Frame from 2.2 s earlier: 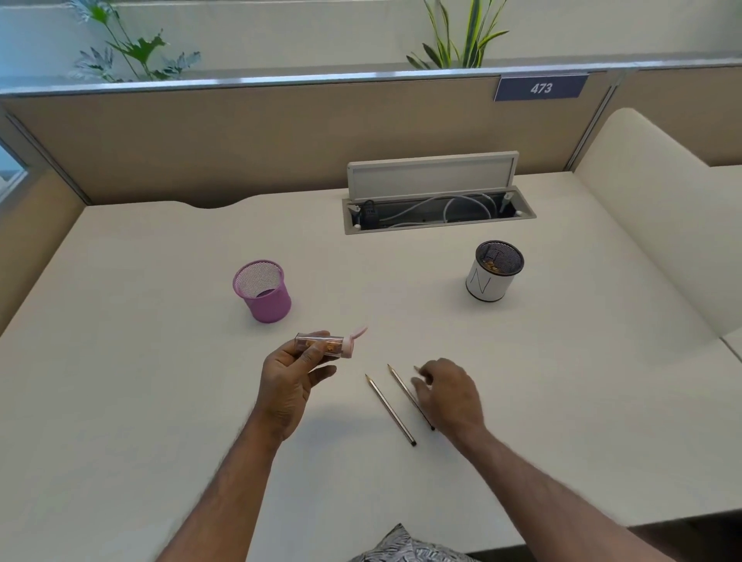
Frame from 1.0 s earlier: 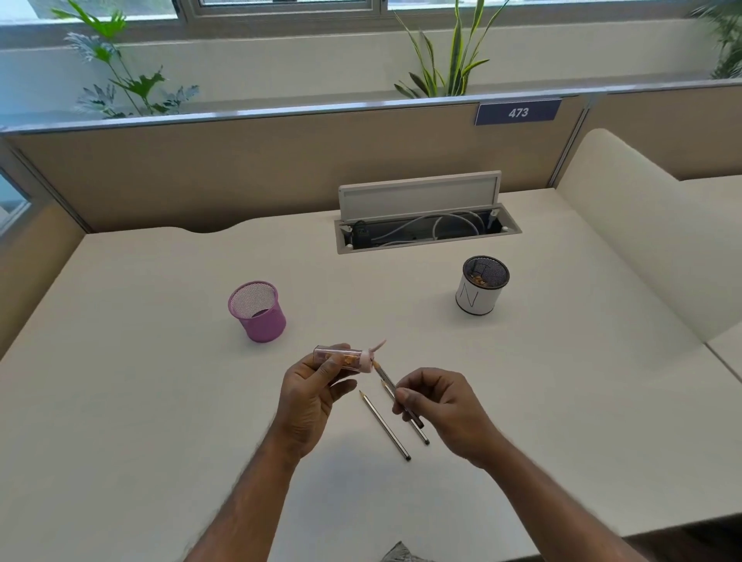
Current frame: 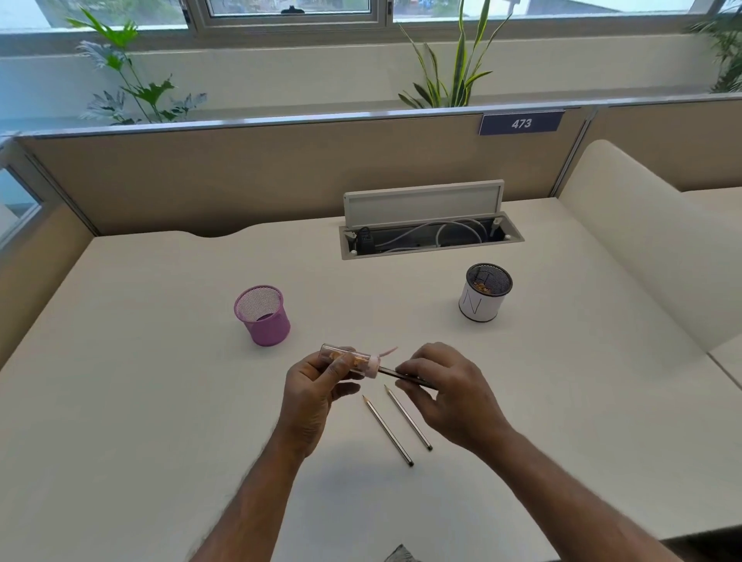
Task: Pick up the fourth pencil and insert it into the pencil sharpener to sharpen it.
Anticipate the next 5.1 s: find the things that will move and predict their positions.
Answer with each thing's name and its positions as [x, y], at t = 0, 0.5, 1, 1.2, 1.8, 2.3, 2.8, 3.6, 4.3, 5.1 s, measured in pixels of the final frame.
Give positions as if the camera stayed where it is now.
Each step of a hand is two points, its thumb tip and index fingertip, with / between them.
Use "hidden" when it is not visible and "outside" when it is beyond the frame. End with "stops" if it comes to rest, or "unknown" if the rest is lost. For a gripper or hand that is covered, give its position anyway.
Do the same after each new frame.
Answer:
clear pencil sharpener container: [344, 357] [342, 352] [345, 348] [346, 348] [348, 343] [349, 346] [350, 343] [358, 343] [354, 345] [359, 346]
pink pencil sharpener cap: [372, 366] [370, 361] [373, 356] [375, 355] [375, 356] [378, 353] [377, 357] [384, 356] [381, 353] [386, 359]
short black and silver pencil: [406, 378] [399, 370] [397, 366] [393, 363] [391, 367] [394, 361] [395, 366] [397, 362] [402, 359] [398, 365]
left hand: [348, 353]/[360, 355] [348, 351]/[357, 348] [350, 345]/[362, 349] [351, 345]/[365, 348] [357, 341]/[365, 343] [354, 341]/[366, 344] [357, 340]/[368, 342] [363, 343]/[370, 340] [358, 345]/[367, 341] [366, 345]/[371, 339]
right hand: [402, 377]/[402, 371] [392, 367]/[392, 381] [388, 363]/[396, 367] [389, 359]/[396, 363] [386, 376]/[388, 376] [390, 357]/[402, 374] [386, 379]/[394, 369] [395, 363]/[397, 374] stops

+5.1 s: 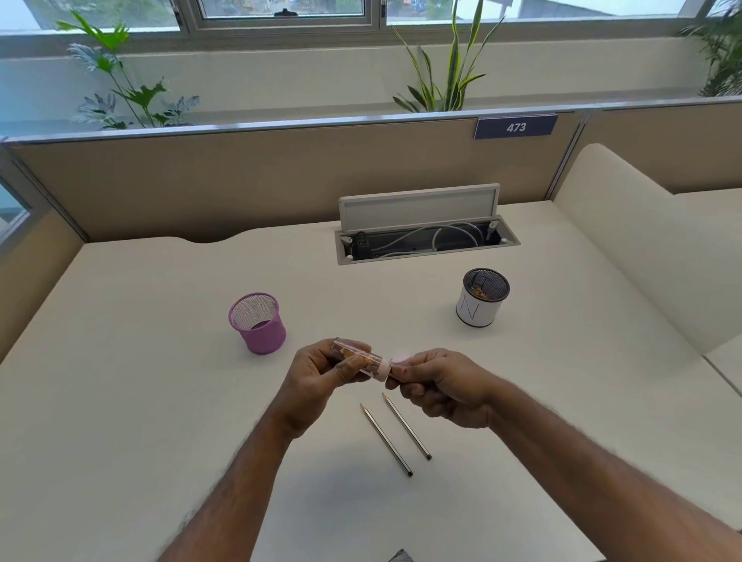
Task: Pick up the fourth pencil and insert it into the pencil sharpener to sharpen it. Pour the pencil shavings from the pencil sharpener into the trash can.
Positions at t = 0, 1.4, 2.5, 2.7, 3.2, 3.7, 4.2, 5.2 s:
clear pencil sharpener container: [357, 357] [316, 371] [314, 379] [318, 378] [351, 380] [366, 367] [369, 362] [471, 318]
pink pencil sharpener cap: [384, 370] [345, 373] [341, 382] [346, 382] [378, 380] [391, 356] [393, 352] [462, 316]
short black and silver pencil: [397, 377] [432, 393] [421, 403] [423, 404] [428, 409] stops
left hand: [363, 356]/[369, 349] [327, 371]/[335, 367] [322, 382]/[331, 374] [326, 381]/[334, 374] [353, 380]/[358, 369] [373, 363]/[378, 359] [378, 360]/[381, 359] [465, 308]/[468, 311]
right hand: [393, 372]/[390, 387] [424, 388]/[423, 391] [420, 397]/[424, 398] [425, 398]/[428, 400] [377, 393]/[381, 350] [393, 373]/[394, 348] [392, 361]/[393, 345] [458, 322]/[462, 309]

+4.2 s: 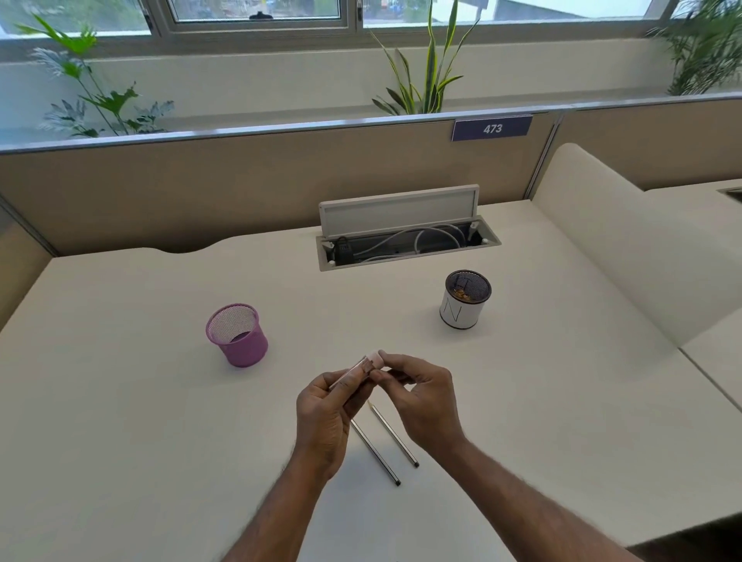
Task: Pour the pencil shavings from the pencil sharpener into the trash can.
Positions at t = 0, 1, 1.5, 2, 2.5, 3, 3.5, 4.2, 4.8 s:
clear pencil sharpener container: [350, 373] [452, 322] [492, 264] [493, 259] [487, 270] [493, 277] [496, 275] [496, 275] [484, 276]
pink pencil sharpener cap: [374, 362] [443, 321] [455, 298] [465, 279] [473, 263] [466, 274] [466, 275] [462, 276] [455, 281]
left hand: [359, 371]/[363, 369] [446, 313]/[450, 315] [491, 255]/[487, 258] [491, 247]/[486, 252] [475, 258]/[475, 254] [471, 269]/[471, 264] [468, 258]/[454, 281] [465, 284]/[466, 269] [457, 286]/[456, 273]
right hand: [373, 371]/[373, 355] [439, 327]/[443, 314] [485, 263]/[480, 268] [487, 254]/[480, 257] [479, 273]/[479, 262] [482, 282]/[484, 269] [485, 281]/[485, 268] [487, 286]/[490, 268] [481, 279]/[475, 270]

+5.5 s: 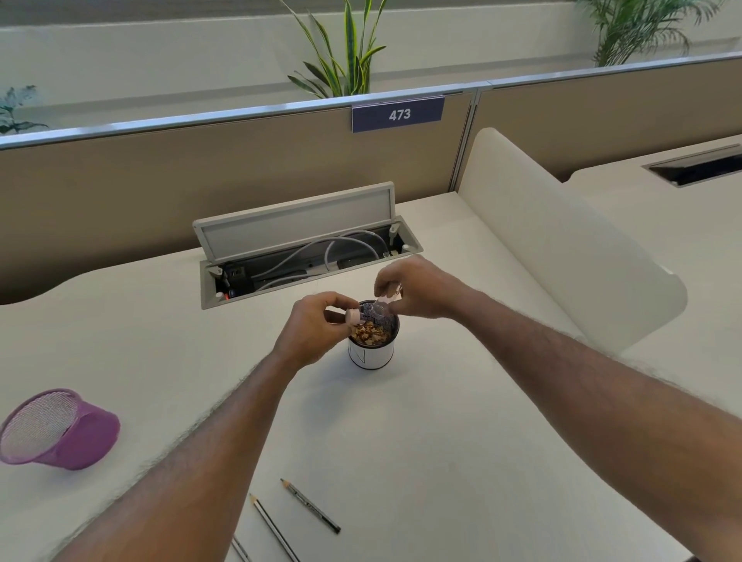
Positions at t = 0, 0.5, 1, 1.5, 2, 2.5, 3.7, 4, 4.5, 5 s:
clear pencil sharpener container: [386, 301] [380, 304] [384, 300] [389, 304] [400, 292] [386, 304] [336, 342] [324, 344] [286, 388] [284, 399]
pink pencil sharpener cap: [352, 316] [350, 319] [351, 319] [357, 317] [356, 312] [358, 315] [308, 348] [292, 346] [261, 388] [262, 402]
left hand: [355, 325]/[356, 307] [352, 330]/[352, 309] [355, 322]/[355, 310] [357, 324]/[359, 306] [355, 325]/[353, 306] [362, 330]/[358, 307] [303, 345]/[317, 342] [282, 334]/[299, 351] [252, 374]/[263, 383] [255, 400]/[259, 409]
right hand: [381, 307]/[376, 294] [376, 314]/[378, 294] [380, 300]/[378, 269] [384, 307]/[381, 277] [403, 290]/[403, 275] [386, 304]/[387, 289] [327, 354]/[326, 333] [322, 364]/[325, 327] [293, 402]/[295, 381] [295, 402]/[294, 386]

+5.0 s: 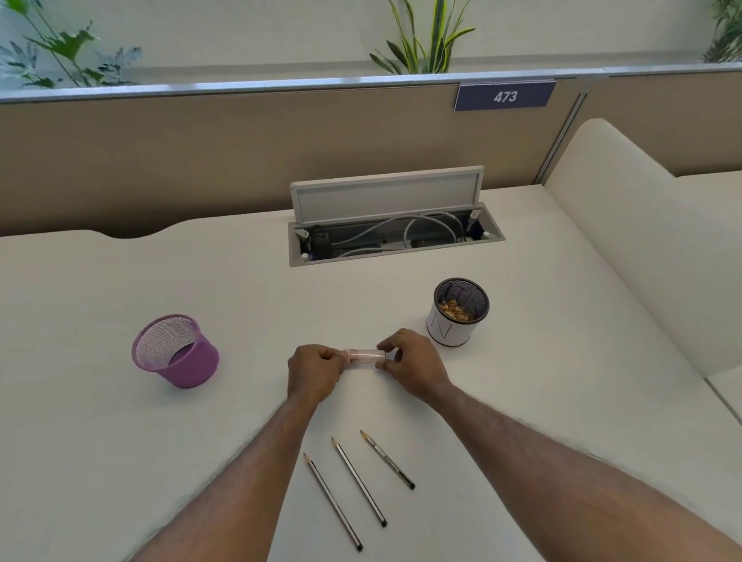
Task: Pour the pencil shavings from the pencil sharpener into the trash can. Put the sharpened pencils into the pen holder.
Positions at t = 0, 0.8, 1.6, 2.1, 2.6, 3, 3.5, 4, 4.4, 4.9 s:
long black and silver pencil: [333, 502] [333, 502] [332, 508] [299, 516] [131, 364] [139, 325] [156, 338] stops
long black and silver pencil: [358, 482] [358, 482] [357, 486] [339, 478] [200, 349] [165, 317] [177, 332] [166, 334] stops
left hand: [342, 354]/[346, 363] [313, 360]/[311, 368] [320, 473]/[303, 506] [309, 476]/[297, 498] [129, 337]/[121, 335] [135, 305]/[130, 300] [153, 320]/[146, 320] [125, 349]/[120, 348] [239, 435]/[235, 430] [241, 440]/[237, 433]
right hand: [377, 363]/[376, 349] [393, 374]/[397, 351] [342, 460]/[355, 455] [332, 457]/[336, 463] [214, 333]/[213, 335] [163, 302]/[167, 300] [172, 326]/[176, 322] [219, 329]/[220, 324] [361, 398]/[361, 402] [375, 457]/[380, 460]

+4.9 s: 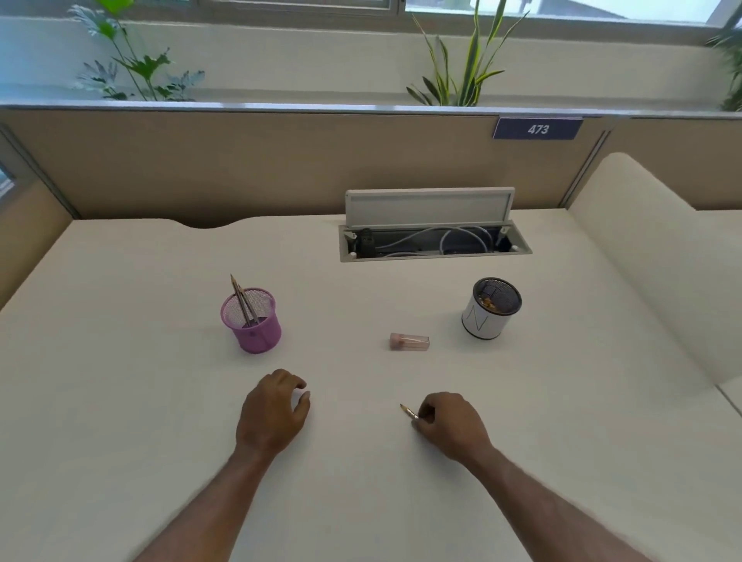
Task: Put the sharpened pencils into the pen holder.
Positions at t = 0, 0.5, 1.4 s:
short black and silver pencil: [420, 422] [359, 370] [252, 303]
left hand: [304, 397]/[300, 391] [264, 353]/[221, 338] [274, 324]/[228, 300]
right hand: [418, 421]/[423, 423] [357, 366]/[356, 362] [249, 299]/[253, 296]

